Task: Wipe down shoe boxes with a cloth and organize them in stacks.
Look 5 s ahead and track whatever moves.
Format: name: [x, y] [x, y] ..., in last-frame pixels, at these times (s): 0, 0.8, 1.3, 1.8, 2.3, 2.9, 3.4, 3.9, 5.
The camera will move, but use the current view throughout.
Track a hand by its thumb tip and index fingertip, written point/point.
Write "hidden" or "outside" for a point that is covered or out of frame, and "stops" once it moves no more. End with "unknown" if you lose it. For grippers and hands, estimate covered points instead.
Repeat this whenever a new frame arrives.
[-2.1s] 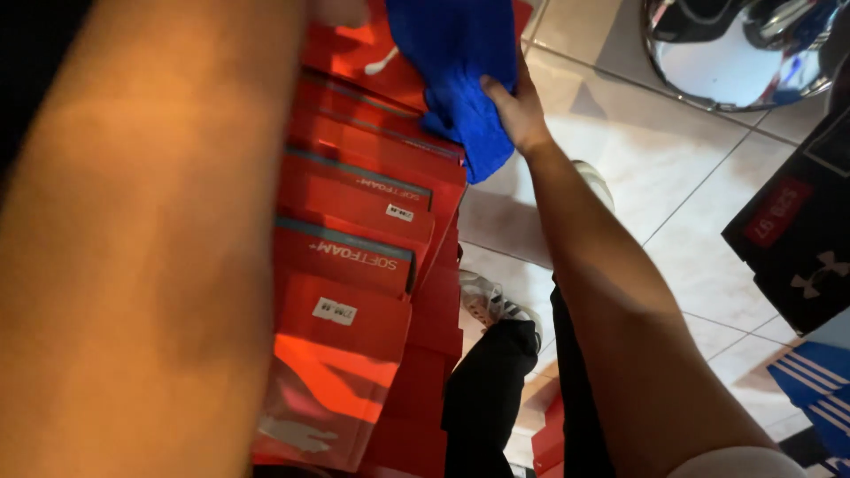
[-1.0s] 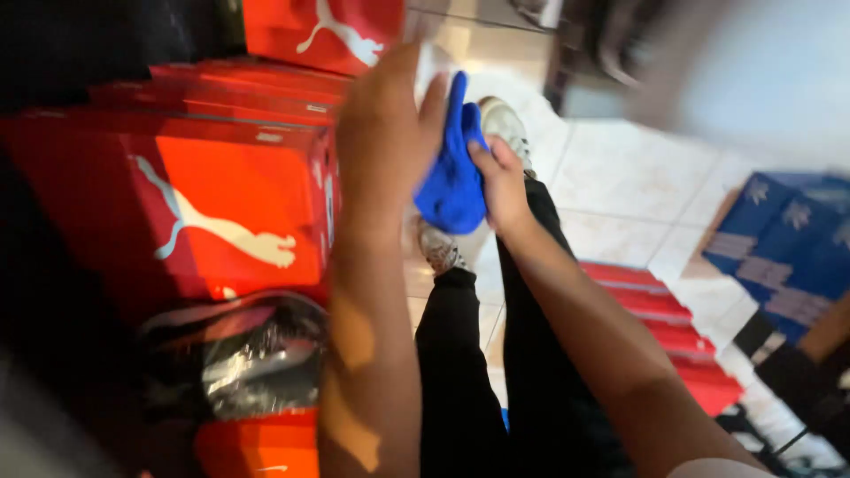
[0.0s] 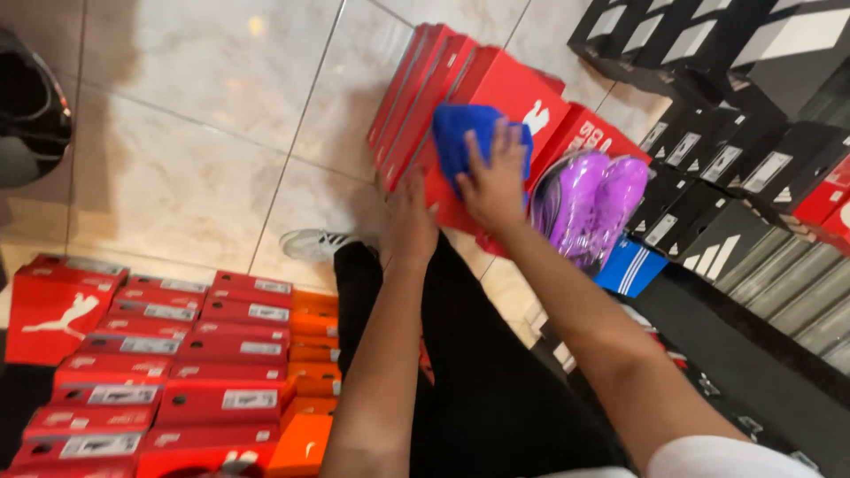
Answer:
blue cloth: [475, 139] [412, 69] [389, 143] [477, 60] [457, 63] [501, 111] [445, 216] [605, 150] [503, 208]
red Puma shoe box: [494, 133] [457, 131] [467, 132] [447, 141] [440, 132] [451, 138] [462, 139] [459, 138] [451, 132]
left hand: [434, 203]/[408, 164] [398, 190]/[355, 168] [395, 188]/[374, 186] [391, 190]/[376, 185] [390, 180]/[350, 171] [409, 173]/[383, 144] [420, 170]/[390, 146] [502, 220]/[497, 192] [528, 245]/[524, 233]
right hand: [456, 175]/[464, 134] [394, 111]/[393, 97] [363, 164]/[373, 155] [476, 27]/[473, 42] [463, 18]/[478, 14] [521, 91]/[503, 97] [458, 208]/[441, 208] [585, 198]/[579, 178] [509, 207]/[507, 214]

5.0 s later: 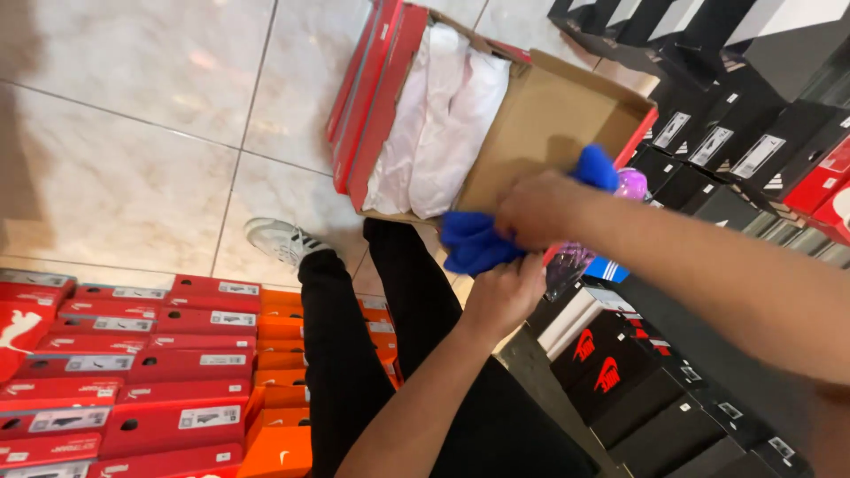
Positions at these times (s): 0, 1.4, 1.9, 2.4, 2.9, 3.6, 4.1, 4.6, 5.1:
blue cloth: [511, 223] [500, 237] [538, 48] [485, 75] [387, 254] [86, 435] outside outside [31, 390]
red Puma shoe box: [445, 126] [454, 133] [454, 138] [422, 149] [292, 324] outside outside [7, 450] [41, 443]
left hand: [544, 271]/[538, 258] [553, 281]/[546, 264] [380, 204]/[344, 191] [374, 227]/[346, 219] [165, 441]/[142, 414] outside outside outside outside
right hand: [518, 223]/[516, 229] [506, 244]/[494, 250] [522, 74]/[539, 34] [460, 111]/[464, 58] [357, 286]/[342, 211] [18, 460]/[37, 392] outside outside [35, 407]/[12, 391]

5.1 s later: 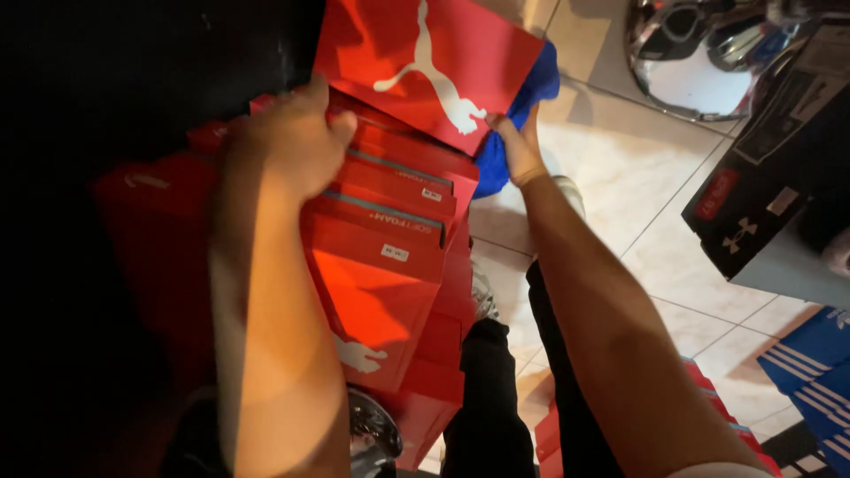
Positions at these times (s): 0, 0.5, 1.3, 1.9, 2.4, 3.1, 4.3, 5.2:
blue cloth: [515, 126] [517, 121] [578, 167] outside outside [708, 476] [631, 391] [714, 474]
red Puma shoe box: [428, 69] [428, 82] [526, 62] stops
red Puma shoe box: outside outside outside outside outside [669, 474] [658, 440] [677, 455]
left hand: [341, 126]/[321, 90] [344, 96]/[324, 62] [503, 139]/[493, 89] outside [644, 473]/[668, 456] [629, 439]/[645, 415] [600, 398]/[593, 384] [632, 415]/[634, 390]
right hand: [496, 124]/[514, 89] [489, 122]/[503, 93] [574, 202]/[582, 196] outside outside [679, 462]/[710, 472] [632, 392]/[626, 389] [739, 470]/[731, 454]

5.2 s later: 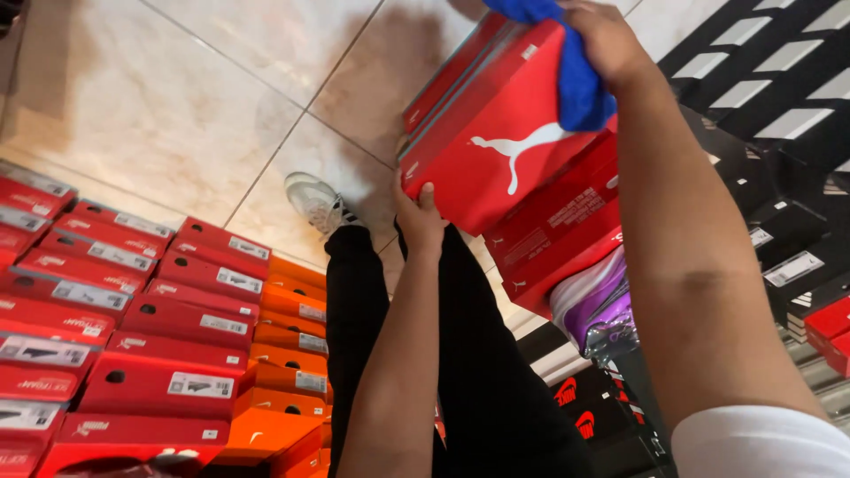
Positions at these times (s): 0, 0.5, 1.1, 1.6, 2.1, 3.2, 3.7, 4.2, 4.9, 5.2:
blue cloth: [574, 64] [599, 98] [470, 243] [440, 214] [433, 218] [630, 204] [624, 170] [662, 167] [658, 102] [562, 100]
red Puma shoe box: [507, 133] [503, 142] [515, 153] [535, 166] [541, 156] [541, 147] [527, 144] [512, 139] [506, 131] [498, 145]
left hand: [427, 189]/[401, 171] [420, 180]/[399, 164] [424, 188]/[406, 171] [448, 199]/[433, 172] [452, 199]/[434, 174] [552, 304]/[553, 277] [549, 283]/[563, 263] [537, 287]/[556, 266] [482, 229]/[470, 190] [447, 170]/[408, 150]
right hand: [570, 23]/[555, 19] [624, 86]/[631, 75] [476, 228]/[462, 225] [463, 244]/[454, 233] [473, 247]/[467, 242] [626, 237]/[624, 215] [579, 214]/[589, 200] [615, 174]/[626, 172] [673, 123]/[689, 69] [601, 61]/[590, 59]

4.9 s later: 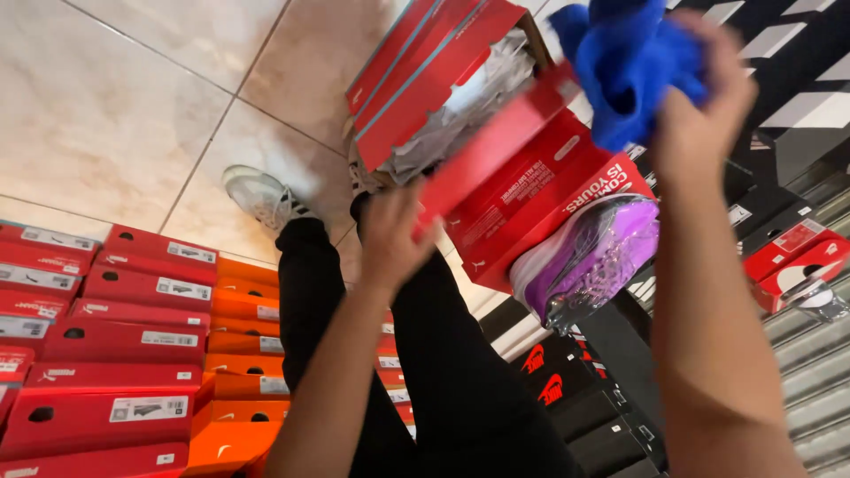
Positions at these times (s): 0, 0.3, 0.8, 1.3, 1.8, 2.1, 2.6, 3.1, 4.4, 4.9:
blue cloth: [627, 66] [521, 68] [457, 137] [231, 472] outside outside hidden outside outside outside
red Puma shoe box: [458, 106] [457, 123] [387, 158] [262, 325] outside outside outside outside outside outside
left hand: [439, 218]/[422, 176] [398, 153]/[352, 131] [316, 218]/[289, 202] outside/[110, 447] outside outside unknown
right hand: [644, 90]/[662, 25] [562, 20]/[550, 19] [469, 102]/[464, 76] outside/[177, 345] outside outside outside outside outside outside

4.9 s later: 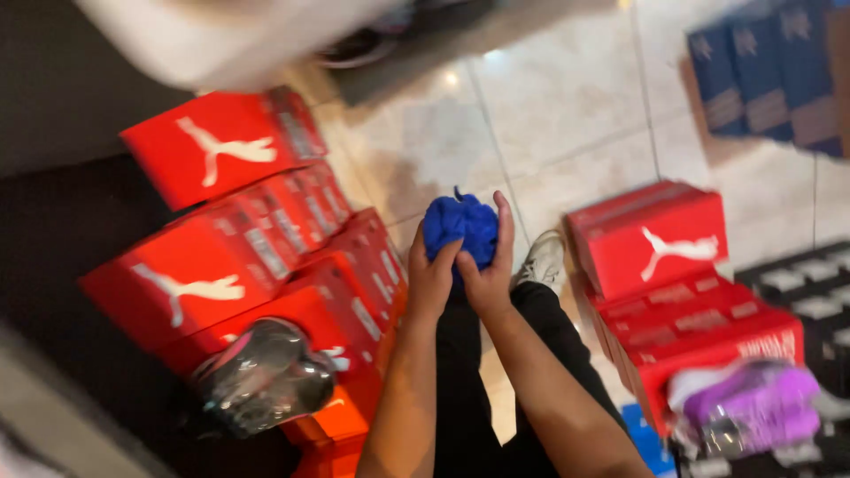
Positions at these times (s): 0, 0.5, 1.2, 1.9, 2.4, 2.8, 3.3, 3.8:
blue cloth: [461, 230] [705, 256] [723, 196] [748, 206] [684, 191] [636, 180] [629, 187] [599, 201]
red Puma shoe box: [657, 247] [657, 247] [657, 247] [665, 218] [662, 221] [683, 218] [677, 218] [652, 229]
left hand: [461, 234]/[445, 207] [706, 263]/[685, 238] [628, 225]/[644, 196] [632, 220]/[647, 190] [628, 220]/[640, 189] [635, 219]/[623, 179] [627, 216]/[594, 194] [596, 214]/[601, 207]
right hand: [453, 255]/[504, 202] [703, 270]/[729, 265] [672, 188]/[710, 176] [727, 188]/[752, 190] unknown

